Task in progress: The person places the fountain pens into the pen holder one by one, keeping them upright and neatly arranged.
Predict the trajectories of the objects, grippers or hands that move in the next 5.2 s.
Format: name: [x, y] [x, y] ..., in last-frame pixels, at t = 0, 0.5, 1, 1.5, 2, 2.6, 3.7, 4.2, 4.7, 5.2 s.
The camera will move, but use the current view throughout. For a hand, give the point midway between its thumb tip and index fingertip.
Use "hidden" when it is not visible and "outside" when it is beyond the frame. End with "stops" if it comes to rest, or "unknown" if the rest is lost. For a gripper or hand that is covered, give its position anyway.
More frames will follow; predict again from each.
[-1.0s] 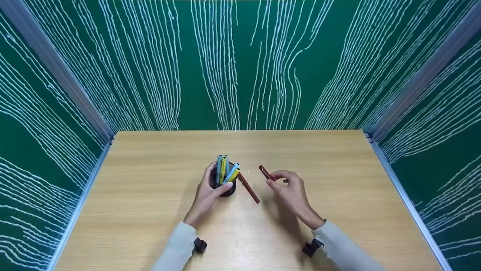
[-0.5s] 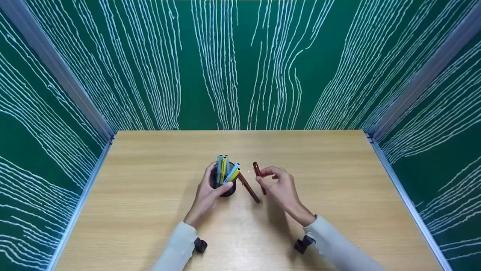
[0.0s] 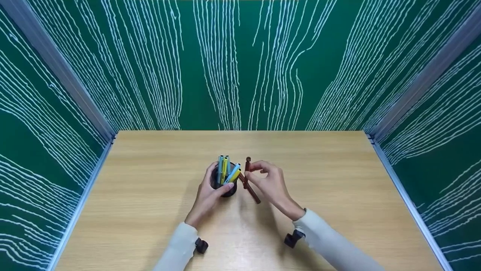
dark red fountain pen: [247, 173] [238, 166] [235, 166] [232, 176] [232, 180] stops
dark red fountain pen: [250, 189] [250, 189] [250, 189] [250, 189] [250, 189] [250, 189] [248, 186] [250, 186] [259, 188] [268, 182]
right hand: [256, 170] [247, 164] [245, 163] [243, 168] [249, 172] [254, 183] [254, 185] [255, 184] [266, 187] [276, 183]

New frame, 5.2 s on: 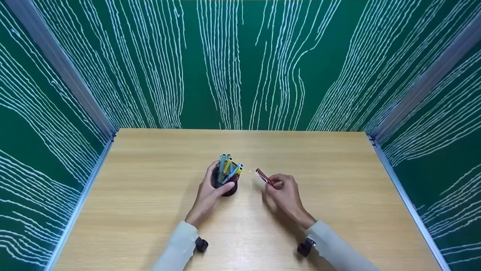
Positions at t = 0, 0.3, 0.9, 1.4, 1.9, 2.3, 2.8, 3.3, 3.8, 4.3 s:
dark red fountain pen: [269, 181] [270, 180] [265, 177] [263, 178] [256, 174] [246, 171] [240, 165] [235, 169] [232, 171] [233, 175]
right hand: [277, 183] [278, 181] [273, 177] [270, 176] [264, 173] [254, 170] [249, 164] [244, 169] stops

